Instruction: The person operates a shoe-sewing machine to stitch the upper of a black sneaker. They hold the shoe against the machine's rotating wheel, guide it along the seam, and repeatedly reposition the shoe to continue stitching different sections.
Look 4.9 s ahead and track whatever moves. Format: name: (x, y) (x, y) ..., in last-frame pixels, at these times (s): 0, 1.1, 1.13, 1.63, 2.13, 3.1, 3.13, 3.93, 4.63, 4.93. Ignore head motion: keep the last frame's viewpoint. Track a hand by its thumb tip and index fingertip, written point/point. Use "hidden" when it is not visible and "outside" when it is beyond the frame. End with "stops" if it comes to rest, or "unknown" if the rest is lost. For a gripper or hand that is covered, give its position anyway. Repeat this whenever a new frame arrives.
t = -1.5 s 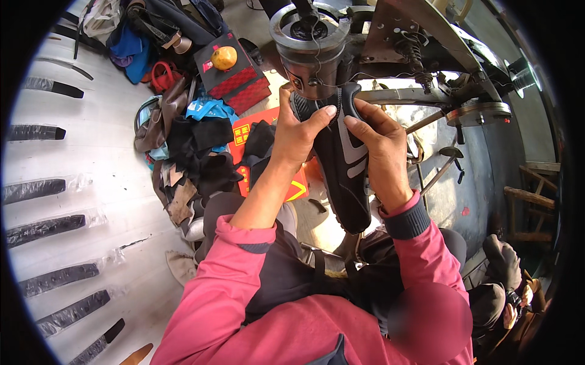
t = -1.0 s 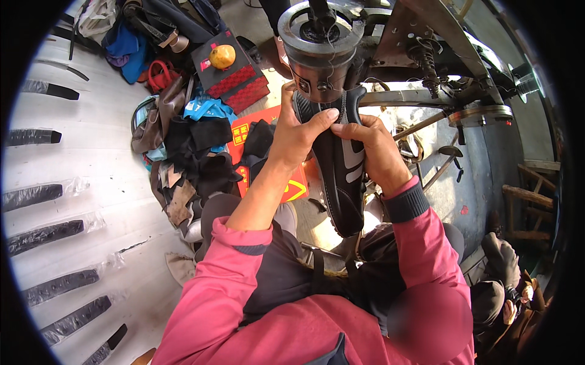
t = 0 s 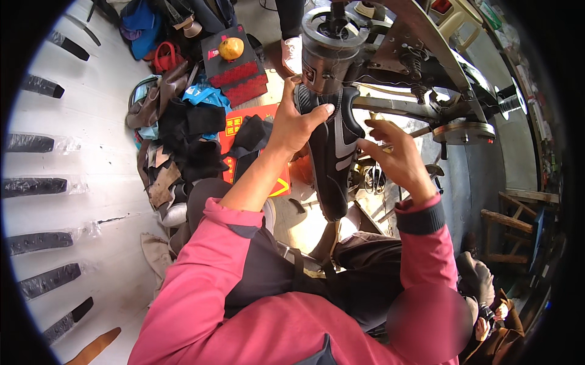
black sneaker with grey stripes: (331, 149) (333, 158) (332, 158) (331, 159) (330, 159) (326, 159) (327, 158) (324, 159) (323, 157) (327, 152)
right hand: (369, 139)/(374, 130) (441, 148)/(441, 157) (437, 147)/(437, 157) (437, 147)/(436, 154) (435, 147)/(434, 152) (364, 125)/(373, 107) (354, 123)/(364, 104) (327, 122)/(321, 126) (325, 120)/(322, 128) (393, 144)/(395, 138)

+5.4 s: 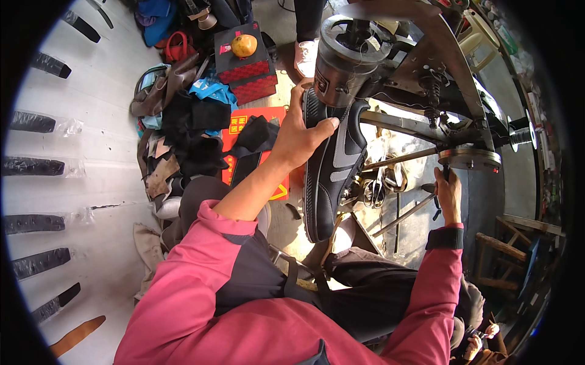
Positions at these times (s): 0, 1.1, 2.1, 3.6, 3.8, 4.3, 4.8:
black sneaker with grey stripes: (332, 164) (327, 167) (322, 165) (318, 163) stops
left hand: (337, 121)/(317, 81) (310, 99)/(314, 80) (314, 92)/(318, 79) stops
right hand: (436, 167)/(437, 173) (451, 169)/(450, 171) (454, 169)/(452, 172) (459, 170)/(457, 170) (444, 167)/(441, 170) (440, 169)/(438, 169) (471, 171)/(471, 172)

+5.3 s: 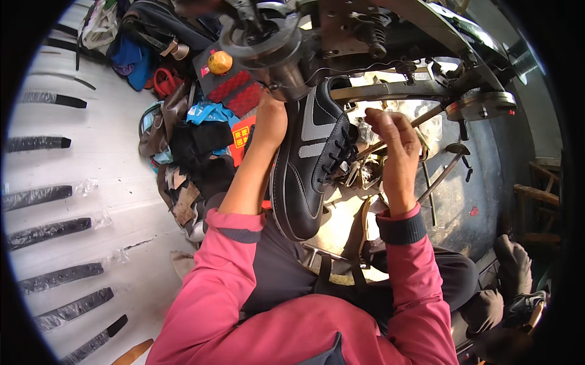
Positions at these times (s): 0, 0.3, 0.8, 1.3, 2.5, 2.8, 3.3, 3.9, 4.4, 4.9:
black sneaker with grey stripes: (306, 157) (281, 159) (300, 128) (296, 120) (294, 156) (304, 157) (315, 152) (322, 151) (324, 153) (324, 155)
left hand: (281, 99)/(288, 82) (264, 94)/(273, 87) (263, 91)/(273, 81) (264, 88)/(271, 75) (272, 84)/(286, 82) (298, 94)/(307, 81) (309, 83)/(319, 75) (305, 75)/(317, 74) (306, 75)/(314, 70) (311, 79)/(318, 78)
right hand: (389, 119)/(380, 119) (324, 164)/(338, 160) (301, 204)/(310, 176) (321, 156)/(337, 100) (312, 135)/(322, 101) (323, 130)/(323, 110) (328, 121)/(330, 116) (333, 117)/(329, 103) (337, 117)/(334, 106) (333, 119)/(332, 109)

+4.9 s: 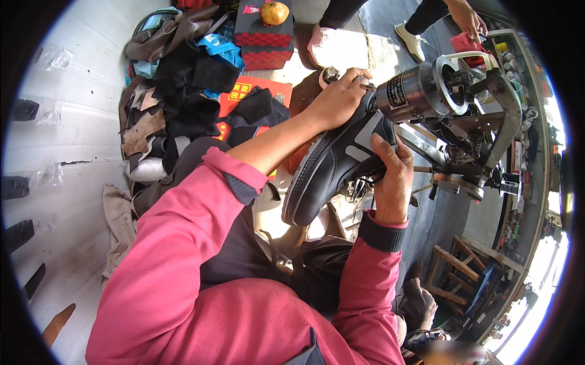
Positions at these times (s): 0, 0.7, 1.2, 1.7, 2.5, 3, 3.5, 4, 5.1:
black sneaker with grey stripes: (338, 157) (332, 154) (325, 151) (327, 151) (330, 155) (328, 153) (328, 150) (339, 149) (366, 136)
left hand: (363, 92)/(364, 93) (362, 91)/(368, 80) (362, 123)/(363, 69) (362, 120)/(360, 71) (362, 123)/(357, 73) (363, 120)/(358, 71) (364, 119)/(358, 70) (352, 112)/(352, 94) (359, 114)/(355, 91)
right hand: (376, 138)/(375, 128) (368, 142)/(364, 135) (361, 138)/(356, 130) (368, 141)/(361, 131) (440, 186)/(434, 191) (430, 185)/(425, 192) (428, 186)/(426, 191) (402, 164)/(390, 163) (377, 197)/(377, 195)

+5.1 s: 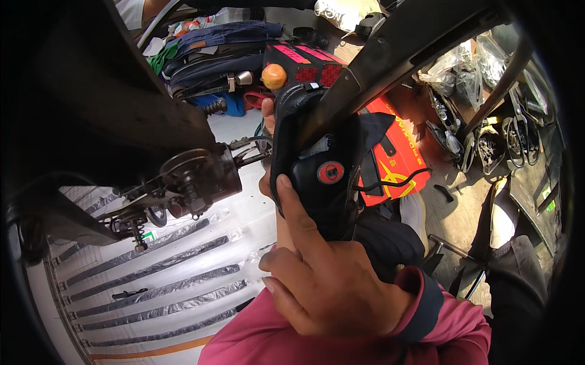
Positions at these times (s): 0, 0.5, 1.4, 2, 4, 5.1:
black sneaker with grey stripes: (316, 169) (309, 192) (365, 163) (344, 180) (345, 186) (337, 186)
left hand: (291, 158)/(299, 110) (287, 152)/(289, 100) (324, 135)/(276, 73) (336, 123)/(282, 70) (312, 146)/(280, 87) (303, 145)/(280, 93)
right hand: (277, 275)/(294, 269) (334, 207)/(326, 185) (350, 50)/(377, 48) (297, 161)/(298, 114) unknown

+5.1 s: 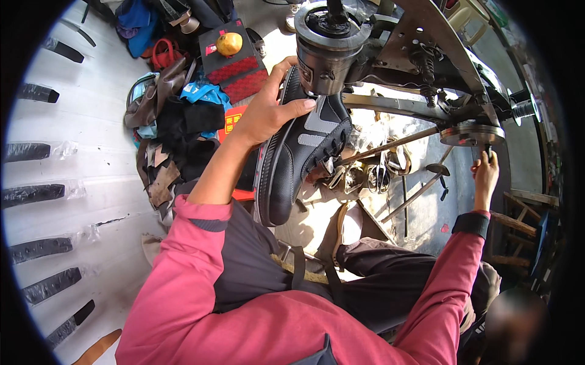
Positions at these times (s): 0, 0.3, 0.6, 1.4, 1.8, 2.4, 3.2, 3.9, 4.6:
black sneaker with grey stripes: (297, 148) (295, 147) (294, 146) (289, 145) (290, 145) (287, 143) (309, 122) (299, 116) (292, 123)
left hand: (314, 103)/(303, 62) (311, 102)/(299, 62) (311, 100)/(302, 61) (306, 101)/(297, 58) (304, 100)/(299, 63) (301, 99)/(290, 58) (274, 99)/(295, 110) (262, 98)/(282, 104) (249, 101)/(269, 105)
right hand: (480, 146)/(477, 151) (473, 144)/(466, 151) (454, 147)/(452, 154) (492, 143)/(486, 149) (458, 146)/(453, 153) (439, 147)/(431, 151) (279, 183)/(294, 157) (310, 164)/(324, 134) (313, 174)/(314, 160)

